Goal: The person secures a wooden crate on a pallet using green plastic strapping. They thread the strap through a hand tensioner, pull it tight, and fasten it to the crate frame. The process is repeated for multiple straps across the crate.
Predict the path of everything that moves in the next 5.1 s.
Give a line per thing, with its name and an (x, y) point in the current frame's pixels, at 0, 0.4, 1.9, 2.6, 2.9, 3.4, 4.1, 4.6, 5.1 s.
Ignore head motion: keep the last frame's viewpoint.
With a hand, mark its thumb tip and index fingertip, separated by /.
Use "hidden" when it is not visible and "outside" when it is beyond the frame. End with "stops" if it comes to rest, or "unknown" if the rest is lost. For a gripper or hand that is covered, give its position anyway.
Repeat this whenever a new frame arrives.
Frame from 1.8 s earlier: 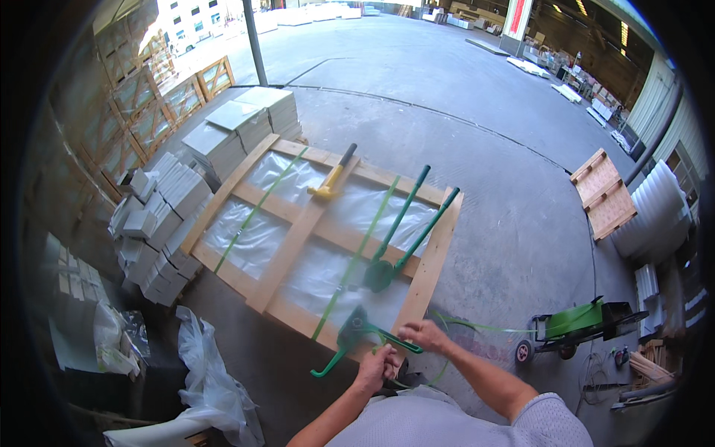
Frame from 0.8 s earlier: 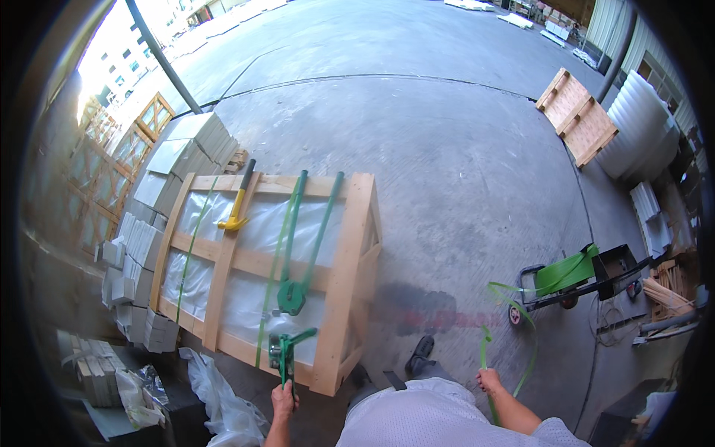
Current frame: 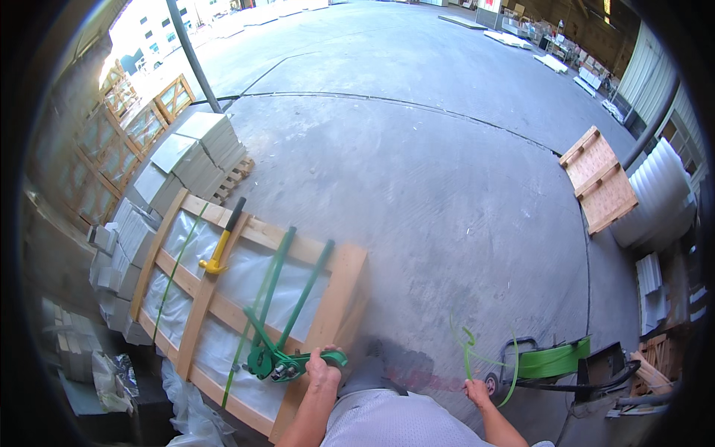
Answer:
green strap tensioner tool: (286, 364) (291, 341) stops
long green plastic strap: (468, 360) (480, 354) hidden (323, 194) (321, 163) (326, 162) (320, 149) (301, 144) (282, 123)
left hand: (316, 347)/(321, 348) (328, 312)/(336, 316) (381, 278)/(388, 280) (338, 191)/(344, 194) (333, 165)/(337, 170) (362, 177)/(367, 184) (381, 204)/(383, 209) (381, 215)/(385, 220) (292, 128)/(298, 134)
right hand: (468, 381)/(466, 388) (475, 376)/(472, 382) (440, 197)/(443, 202) (318, 157)/(328, 166) (296, 156)/(307, 160) (285, 140)/(289, 146) (278, 135)/(288, 128) (229, 99)/(235, 96) (247, 105)/(251, 106)

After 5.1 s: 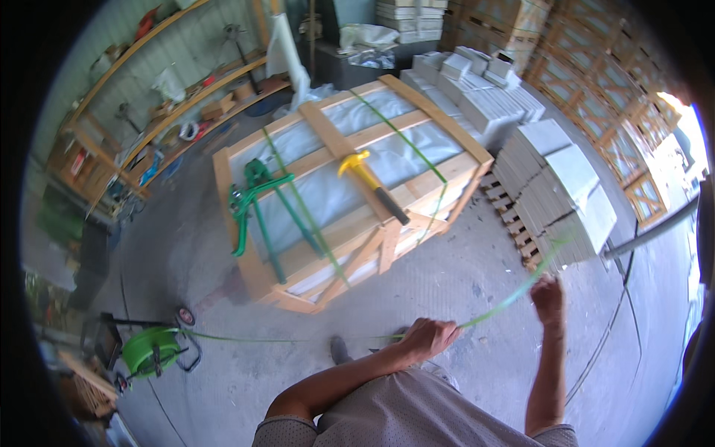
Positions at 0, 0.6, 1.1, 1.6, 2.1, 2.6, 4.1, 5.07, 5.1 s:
long green plastic strap: (480, 318) (458, 337) (502, 297) (459, 282) (519, 331) (473, 316) (472, 307) (469, 304) (456, 307)
left hand: (458, 330)/(447, 335) (404, 356)/(396, 353) (324, 362)/(323, 362) (418, 324)/(407, 327) (447, 320)/(441, 312) (455, 315)/(463, 297) (362, 333)/(356, 336) (383, 330)/(372, 339) (389, 330)/(378, 339)
right hand: (557, 277)/(552, 283) (525, 294)/(521, 299) (586, 267)/(576, 264) (452, 293)/(438, 298) (601, 285)/(594, 292) (483, 335)/(484, 340) (540, 288)/(528, 287) (504, 290)/(488, 290) (482, 292)/(466, 292)

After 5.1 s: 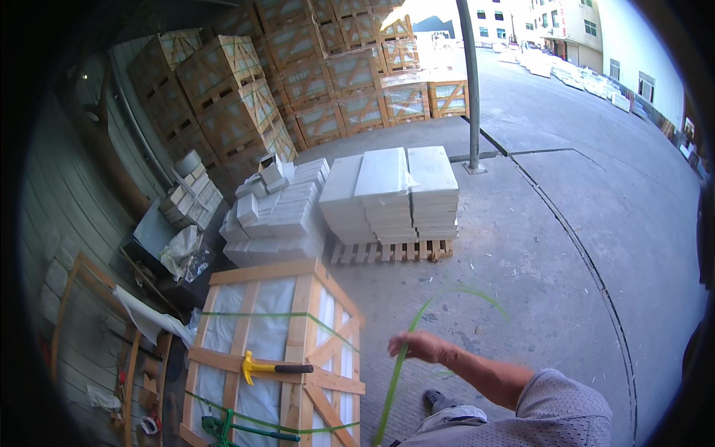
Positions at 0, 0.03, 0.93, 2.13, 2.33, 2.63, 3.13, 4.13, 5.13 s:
long green plastic strap: (398, 367) (393, 378) (399, 377) (387, 377) (394, 377) (393, 377) (395, 389) (406, 383) (404, 387)
left hand: (376, 438)/(382, 446) (377, 435)/(383, 443) outside (387, 437)/(391, 441) (391, 440)/(395, 441) (401, 446)/(401, 444) (399, 445)/outside outside outside
right hand: (403, 334)/(395, 347) (390, 355)/(383, 366) (400, 350)/(395, 359) (382, 398)/(385, 407) (389, 375)/(388, 389) (390, 370)/(386, 385) (389, 368)/(387, 378) (406, 345)/(402, 357) (407, 357)/(403, 369)

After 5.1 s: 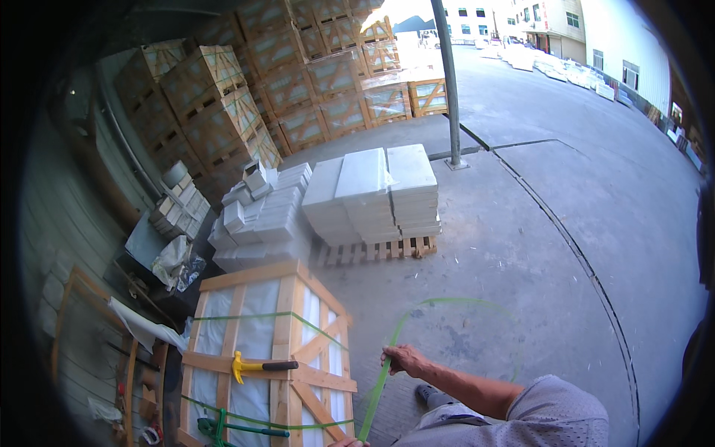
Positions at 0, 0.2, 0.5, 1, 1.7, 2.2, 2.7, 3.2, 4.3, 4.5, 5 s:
long green plastic strap: (382, 378) (375, 386) (355, 392) (368, 378) (329, 383) (319, 399) (423, 340) (415, 293) (248, 256) (248, 249) (221, 219)
left hand: (358, 439)/(364, 443) (372, 444)/(372, 440) (361, 414)/(365, 413) (356, 446)/(355, 443) outside/(320, 443) outside outside outside outside outside (188, 379)/(198, 382)
right hand: (385, 348)/(381, 360) (372, 366)/(372, 379) (355, 392)/(352, 400) (370, 355)/(364, 363) (368, 363)/(370, 344) (364, 366)/(360, 349) (456, 339)/(456, 337) (450, 276)/(451, 275) (331, 244)/(334, 250) (330, 232)/(331, 238) (280, 219)/(282, 223)

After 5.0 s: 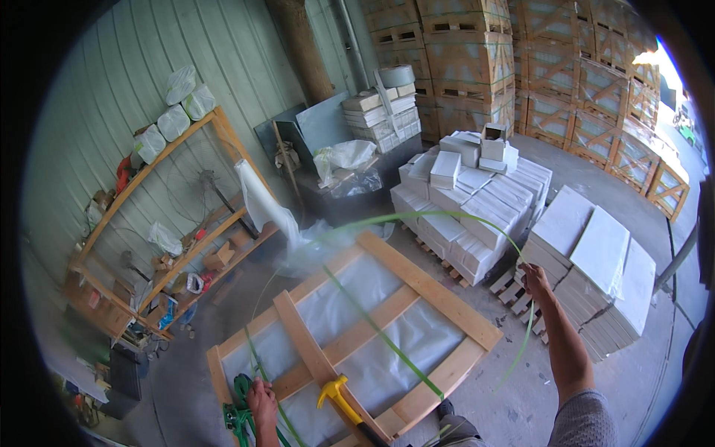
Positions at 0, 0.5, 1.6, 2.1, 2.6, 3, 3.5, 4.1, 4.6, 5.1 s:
long green plastic strap: (458, 215) (459, 267) (480, 406) (444, 438) outside outside outside (187, 392) (202, 332) outside
left hand: (257, 377)/(268, 387) (326, 347)/(332, 357) (310, 401)/(315, 413) (311, 427)/(315, 434) outside outside (204, 442)/outside (169, 429)/(175, 435) (169, 379)/(174, 383) (219, 408)/(221, 411)
right hand: (522, 264)/(518, 268) (470, 288)/(474, 292) (454, 439)/(451, 443) outside outside outside outside outside outside outside

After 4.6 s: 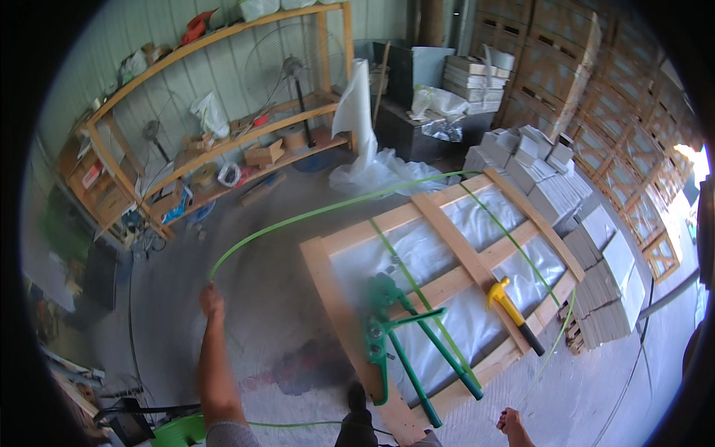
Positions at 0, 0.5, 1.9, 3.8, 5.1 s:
long green plastic strap: (307, 215) (301, 417) (559, 379) (546, 377) (562, 339)
left hand: (212, 282)/(215, 289) (268, 329)/(268, 333) (352, 439)/(349, 442) (413, 433)/(414, 437) (494, 372)/(497, 377)
right hand: (505, 410)/(504, 414) (509, 403)/(508, 407) (534, 402)/(531, 411) (533, 407)/(528, 416) (580, 299)/(578, 308)

